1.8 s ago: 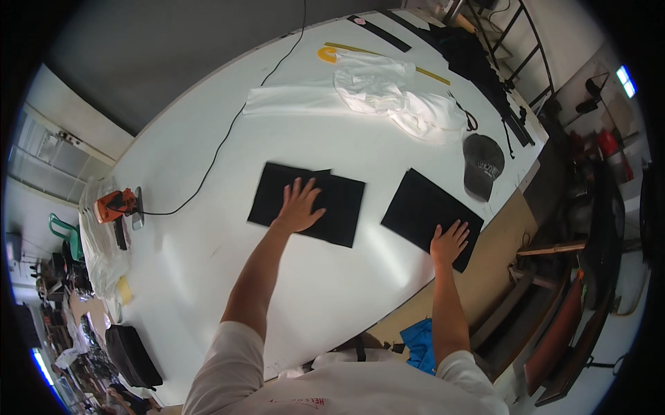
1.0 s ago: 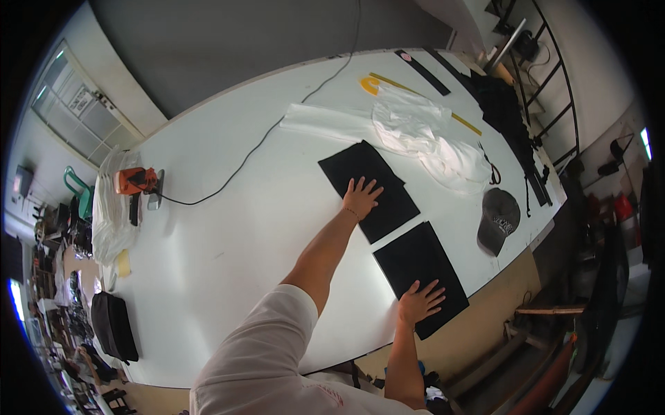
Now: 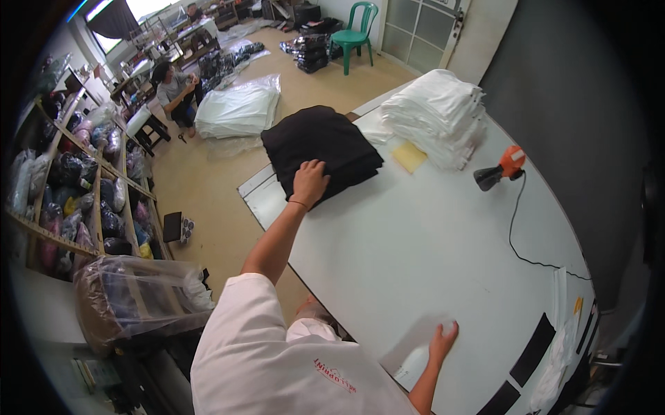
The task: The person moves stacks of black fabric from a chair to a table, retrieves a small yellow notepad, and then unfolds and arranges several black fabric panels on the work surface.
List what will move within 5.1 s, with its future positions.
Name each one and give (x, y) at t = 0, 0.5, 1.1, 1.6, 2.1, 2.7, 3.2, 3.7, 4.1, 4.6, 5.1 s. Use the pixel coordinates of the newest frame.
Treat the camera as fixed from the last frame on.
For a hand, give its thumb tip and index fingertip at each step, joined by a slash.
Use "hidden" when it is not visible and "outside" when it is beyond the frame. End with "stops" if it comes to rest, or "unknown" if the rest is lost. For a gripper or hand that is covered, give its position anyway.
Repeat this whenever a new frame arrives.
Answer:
black fabric panel: (322, 153) (320, 159) (371, 248) (484, 244) (414, 267) (409, 273) (416, 269) (415, 269) (412, 272) (413, 270) (415, 267)
left hand: (325, 175)/(322, 167) (351, 205)/(349, 203) (336, 225)/(350, 230) (432, 221)/(437, 246) (366, 268)/(364, 262) (420, 220)/(416, 211) (422, 227)/(420, 222) (421, 221)/(416, 214) (425, 231)/(418, 232) (429, 229)/(430, 230) (423, 229)/(424, 231)
right hand: (441, 326)/(456, 321) (377, 216)/(361, 213) (415, 288)/(417, 267) (494, 246)/(487, 224) (390, 331)/(411, 315) (424, 281)/(435, 272) (452, 232)/(456, 226) (447, 237)/(449, 237) (428, 247)/(431, 241) (426, 255)/(430, 245) (427, 260)/(430, 251)

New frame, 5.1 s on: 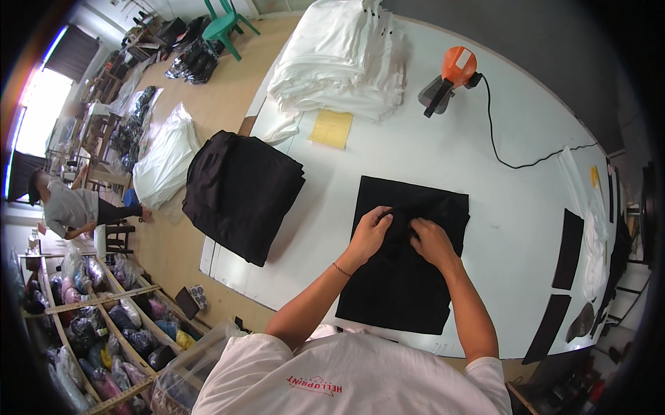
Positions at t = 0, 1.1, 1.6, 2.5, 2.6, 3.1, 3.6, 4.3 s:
black fabric panel: (403, 256) (405, 250) (410, 258) (405, 257) (403, 259) (405, 258) (404, 249) (440, 290)
left hand: (391, 215)/(395, 211) (398, 296)/(397, 296) (451, 202)/(451, 190) (448, 205)/(452, 194) (444, 210)/(449, 203) (439, 220)/(444, 212) (377, 200)/(368, 192) (452, 226)/(455, 220)
right hand: (414, 237)/(412, 225) (400, 266)/(406, 252) (394, 266)/(399, 251) (389, 266)/(394, 252) (389, 267)/(394, 253) (391, 267)/(396, 254) (400, 197)/(401, 195) (503, 266)/(509, 256)

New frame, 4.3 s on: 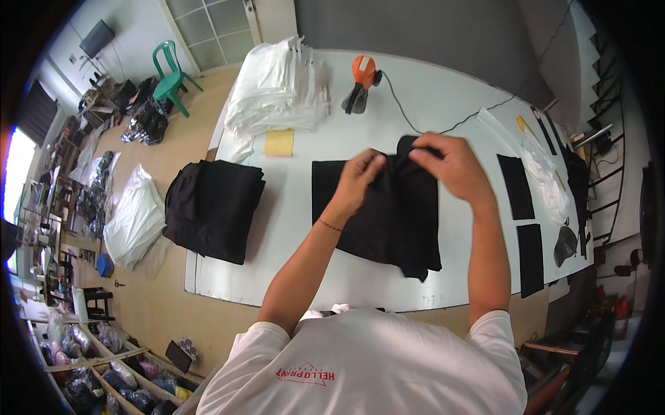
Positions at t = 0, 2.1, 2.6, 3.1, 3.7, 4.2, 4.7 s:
black fabric panel: (390, 207) (519, 229) (467, 186) (419, 231) (392, 220) (379, 224) (383, 223)
left hand: (380, 160)/(384, 162) (357, 173)/(353, 172) (307, 192)/(313, 181) (331, 264)/(322, 249) (321, 246)/(312, 245) (323, 252)/(317, 252) (387, 255)/(390, 258)

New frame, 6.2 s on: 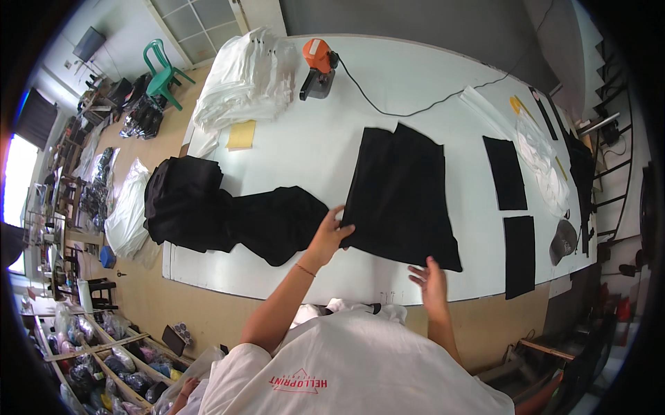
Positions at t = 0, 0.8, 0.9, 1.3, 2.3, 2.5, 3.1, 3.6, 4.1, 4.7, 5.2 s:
black fabric panel: (401, 197) (394, 219) (392, 219) (393, 220) (394, 209) (398, 205) (395, 201) (450, 222) stops
large black fabric panel: (275, 222) (275, 222) (275, 222) (275, 222) (275, 222) (275, 222) (275, 222) (275, 223) (280, 243) (290, 145) (316, 204)
left hand: (353, 227)/(345, 208) (371, 247)/(367, 226) (372, 238)/(366, 215) (349, 275)/(344, 255) (359, 184)/(353, 183) (359, 177)/(353, 176) (383, 215)/(382, 197) (256, 226)/(251, 222) (253, 213)/(250, 195) (192, 117)/(185, 116) (232, 249)/(233, 235)
right hand: (432, 257)/(424, 258) (408, 233)/(417, 218) (398, 220)/(404, 203) (434, 265)/(448, 268) (443, 204)/(444, 206) (447, 199)/(449, 201) (404, 211)/(413, 194) (404, 214)/(413, 199) (369, 217)/(370, 205) (489, 112)/(498, 105) (505, 270)/(509, 260)

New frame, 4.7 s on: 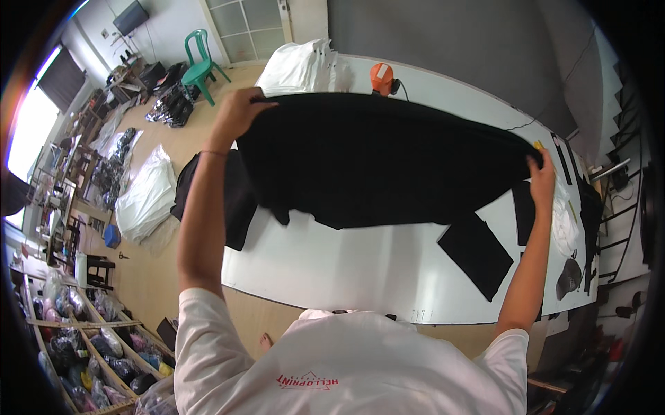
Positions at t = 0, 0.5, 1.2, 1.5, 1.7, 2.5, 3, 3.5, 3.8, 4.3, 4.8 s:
large black fabric panel: (379, 161) (386, 220) (375, 233) (359, 233) (365, 235) (389, 202) (422, 160) (387, 236) (388, 243) (392, 241) (401, 235)
left hand: (273, 109)/(263, 106) (286, 251)/(293, 236) (275, 213)/(262, 207) (275, 212)/(261, 215) (278, 210)/(269, 214) (221, 122)/(218, 122) (221, 144)/(217, 136) (254, 246)/(250, 239) (254, 250)/(246, 240) (363, 208)/(364, 203) (360, 186)/(357, 183)
right hand: (530, 161)/(537, 155) (525, 298)/(530, 289) (473, 242)/(481, 238) (466, 242)/(474, 233) (485, 239)/(488, 238) (580, 216)/(574, 208) (575, 226)/(573, 218) (486, 290)/(488, 287) (477, 277)/(485, 273) (486, 244)/(487, 242) (491, 215)/(494, 211)

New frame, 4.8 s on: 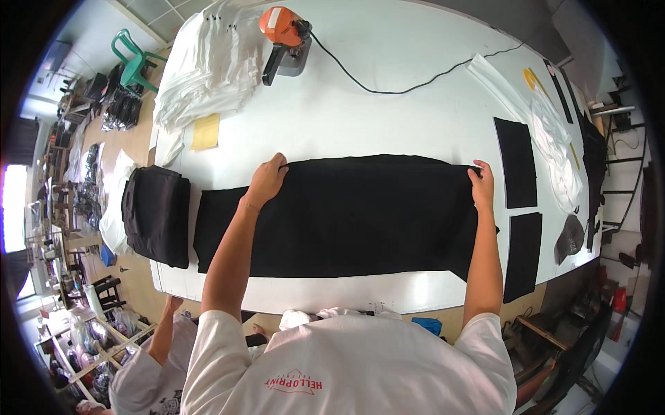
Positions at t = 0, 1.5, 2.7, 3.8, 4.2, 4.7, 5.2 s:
large black fabric panel: (348, 216) (315, 222) (287, 261) (325, 221) (332, 223) (332, 223) (369, 242)
left hand: (286, 167)/(282, 163) (204, 252)/(201, 247) (76, 206)/(84, 208) (204, 256)/(202, 258) (206, 258)/(204, 257) (207, 255)/(206, 255) (421, 256)/(411, 212)
right hand: (470, 170)/(474, 164) (479, 232)/(479, 229) (580, 201)/(578, 180) (471, 253)/(476, 250) (467, 260)/(470, 257) (466, 266)/(472, 262) (459, 242)/(432, 231)

